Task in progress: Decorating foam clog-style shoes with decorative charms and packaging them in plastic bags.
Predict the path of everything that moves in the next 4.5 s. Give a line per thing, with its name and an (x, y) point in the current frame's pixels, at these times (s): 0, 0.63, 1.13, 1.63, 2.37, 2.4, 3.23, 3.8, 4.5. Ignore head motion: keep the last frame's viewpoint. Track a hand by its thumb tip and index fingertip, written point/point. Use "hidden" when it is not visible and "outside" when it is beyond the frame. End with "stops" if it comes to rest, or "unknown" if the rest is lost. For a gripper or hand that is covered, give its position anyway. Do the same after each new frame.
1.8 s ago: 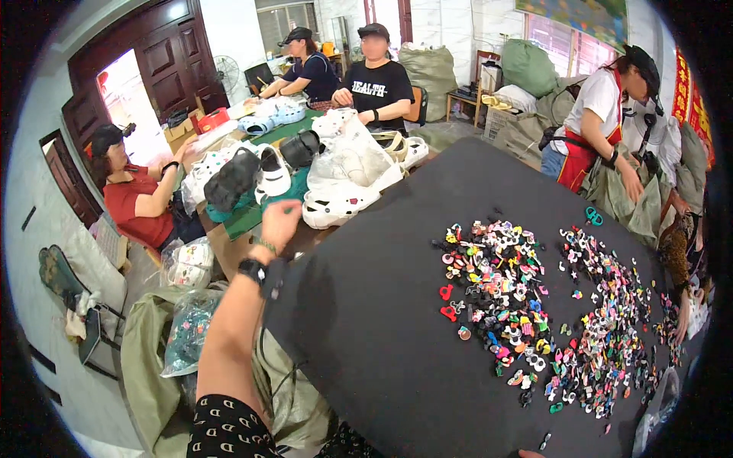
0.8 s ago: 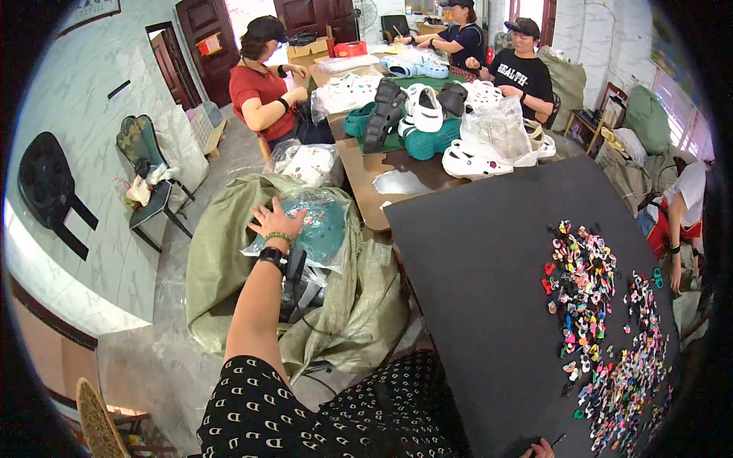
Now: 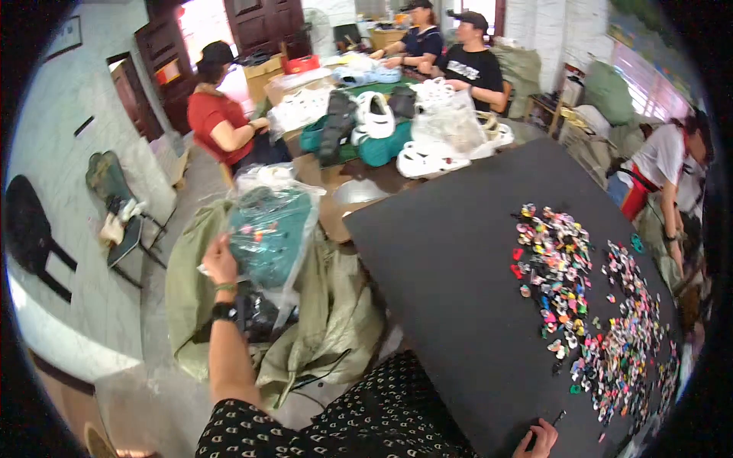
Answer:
teal clog with orange square charm: (254, 238) (451, 361) (466, 380) (462, 377) (454, 377) (453, 377) (545, 429) (554, 422) (548, 429)
teal clog with pink cup charm: (289, 229) (497, 310) (518, 347) (519, 343) (504, 341) (503, 342) (602, 370) (603, 359) (609, 369)
clear plastic bag: (270, 238) (486, 334) (493, 366) (491, 364) (478, 351) (478, 351) (478, 328) (528, 345) (397, 229)
left hand: (224, 238)/(223, 235) (423, 271)/(443, 269) (491, 307)/(514, 286) (467, 297)/(453, 295) (454, 282)/(445, 298) (451, 282)/(443, 297) (411, 227)/(415, 225) (448, 354)/(472, 333) (305, 207)/(303, 194)
right hand: (534, 434)/(539, 429) (526, 435)/(530, 432) (532, 432)/(536, 428) (514, 424)/(525, 402) (514, 397)/(521, 386) (515, 397)/(522, 386) (582, 447)/(595, 439) (603, 437)/(611, 431) (612, 445)/(614, 439)

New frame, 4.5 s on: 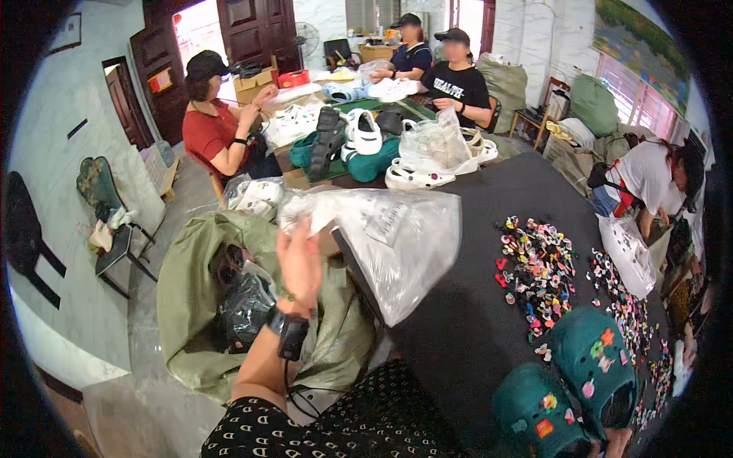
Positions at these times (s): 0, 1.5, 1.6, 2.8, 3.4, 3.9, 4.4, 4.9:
teal clog with orange square charm: (541, 421) (476, 375) (476, 375) (476, 375) (476, 375) (476, 375) (492, 392) (499, 392)
teal clog with pink cup charm: (596, 364) (535, 347) (535, 347) (535, 347) (535, 347) (535, 347) (542, 358) (552, 358)
clear plastic bag: (389, 243) (382, 97) (405, 108) (315, 205) (322, 195) stops
bagged pair of black clogs: (246, 307) (246, 307) (246, 307) (246, 307) (246, 307) (248, 306) (243, 305) (245, 272)
left hand: (304, 220)/(301, 208) (348, 104)/(324, 107) (352, 114)/(330, 114) (320, 236)/(301, 226) (336, 222)/(311, 206) (280, 311)/(264, 298) (274, 311)/(268, 307) (201, 234)/(205, 229)
right hand: (607, 437)/(608, 432) (536, 429)/(547, 425) (537, 430)/(548, 426) (542, 420)/(551, 418) (542, 419)/(551, 418) (544, 417)/(553, 415) (542, 417)/(551, 415) (551, 427)/(569, 406)

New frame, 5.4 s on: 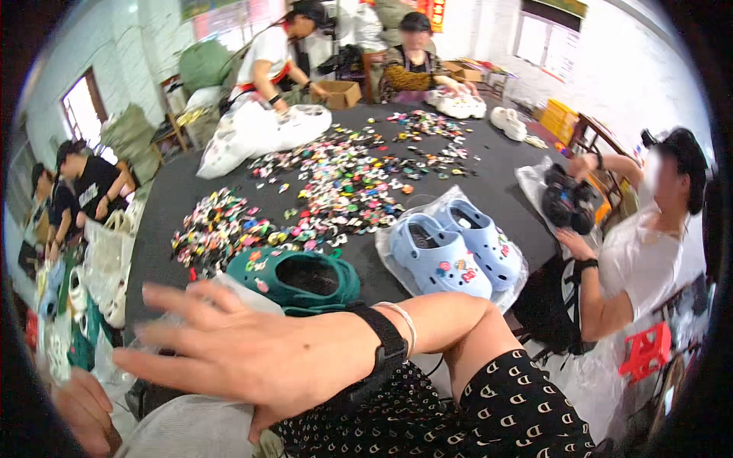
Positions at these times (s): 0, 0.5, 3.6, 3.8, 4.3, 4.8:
bagged pair of black clogs: outside (389, 267) hidden hidden hidden hidden
right hand: (262, 421)/(139, 344) (389, 167)/(375, 126) (433, 188)/(438, 176) (424, 188)/(424, 176) (397, 179)/(390, 170) (382, 255)/(366, 249)

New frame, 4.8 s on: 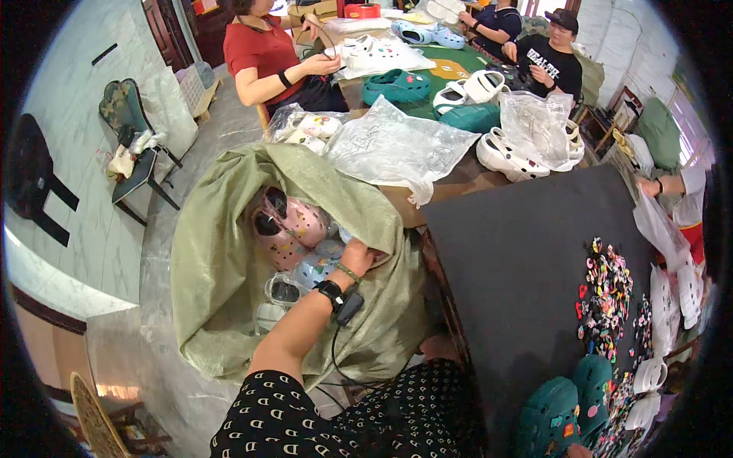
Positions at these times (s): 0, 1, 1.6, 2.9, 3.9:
left hand: (379, 252)/(384, 236) (387, 280)/(379, 257) (366, 266)/(366, 249) (293, 65)/(290, 25) unknown
right hand: outside/(580, 451) outside outside (609, 448)/(625, 434) (628, 410)/(652, 381)

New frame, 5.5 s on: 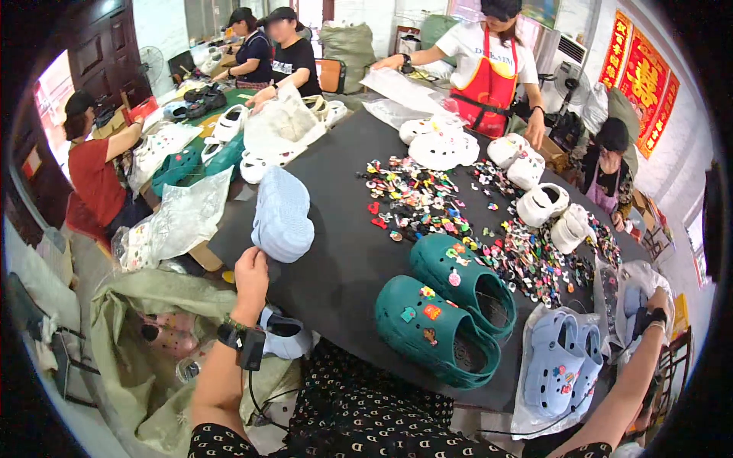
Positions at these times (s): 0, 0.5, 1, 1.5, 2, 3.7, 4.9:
teal clog with orange square charm: (435, 330) (435, 330) (435, 330) (435, 330) (435, 330) (435, 330) (427, 318)
bagged pair of light blue clogs: (636, 303) (638, 315) (640, 334) stops
tied pair of light blue clogs: (282, 246) (215, 275) (348, 262) (359, 362) (591, 228) (590, 273) (590, 273)
left hand: (264, 251)/(267, 253) (155, 219)/(165, 199) (250, 262)/(252, 184) (351, 326)/(334, 210) (270, 280)/(283, 245) (245, 386)/(239, 383) (430, 358)/(451, 320)
right hand: (653, 301)/(656, 294) (595, 231)/(595, 200) (287, 437)/(287, 240) (416, 363)/(435, 218) unknown

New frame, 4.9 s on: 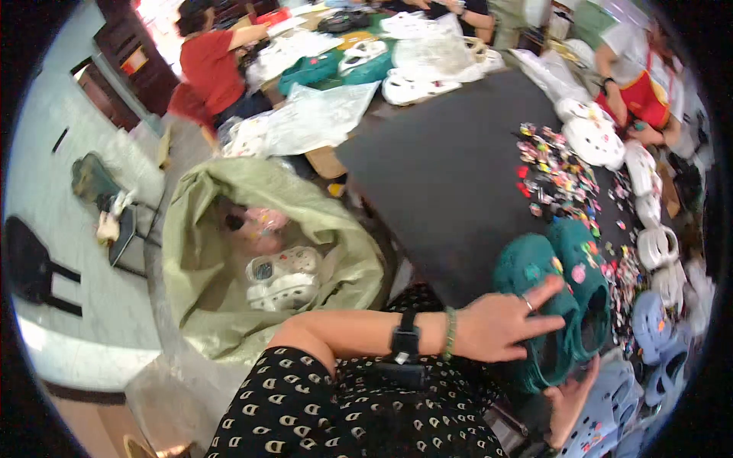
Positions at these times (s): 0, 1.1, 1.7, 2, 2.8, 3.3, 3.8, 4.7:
teal clog with orange square charm: (536, 307) (498, 267) (487, 220) (494, 223) (492, 212) stops
teal clog with pink cup charm: (582, 286) (535, 244) (512, 294) (505, 281) (468, 272) (466, 272) (469, 269) (482, 277)
orange starfish charm: hidden (579, 212) (581, 289) (578, 280) (532, 295) (532, 293) (532, 290) hidden
left hand: (518, 351)/(559, 320) (463, 359)/(486, 336) (415, 237)/(435, 234) (433, 228)/(459, 223) (517, 272)/(515, 277) (516, 288)/(523, 272) (514, 290)/(522, 273) (500, 258)/(489, 240)
right hand: (547, 394)/(597, 350) (537, 331)/(549, 304) (468, 352)/(486, 329) (459, 337)/(490, 293) (519, 322)/(552, 298) (513, 307)/(539, 289) (524, 296)/(536, 293) (574, 270)/(590, 258)

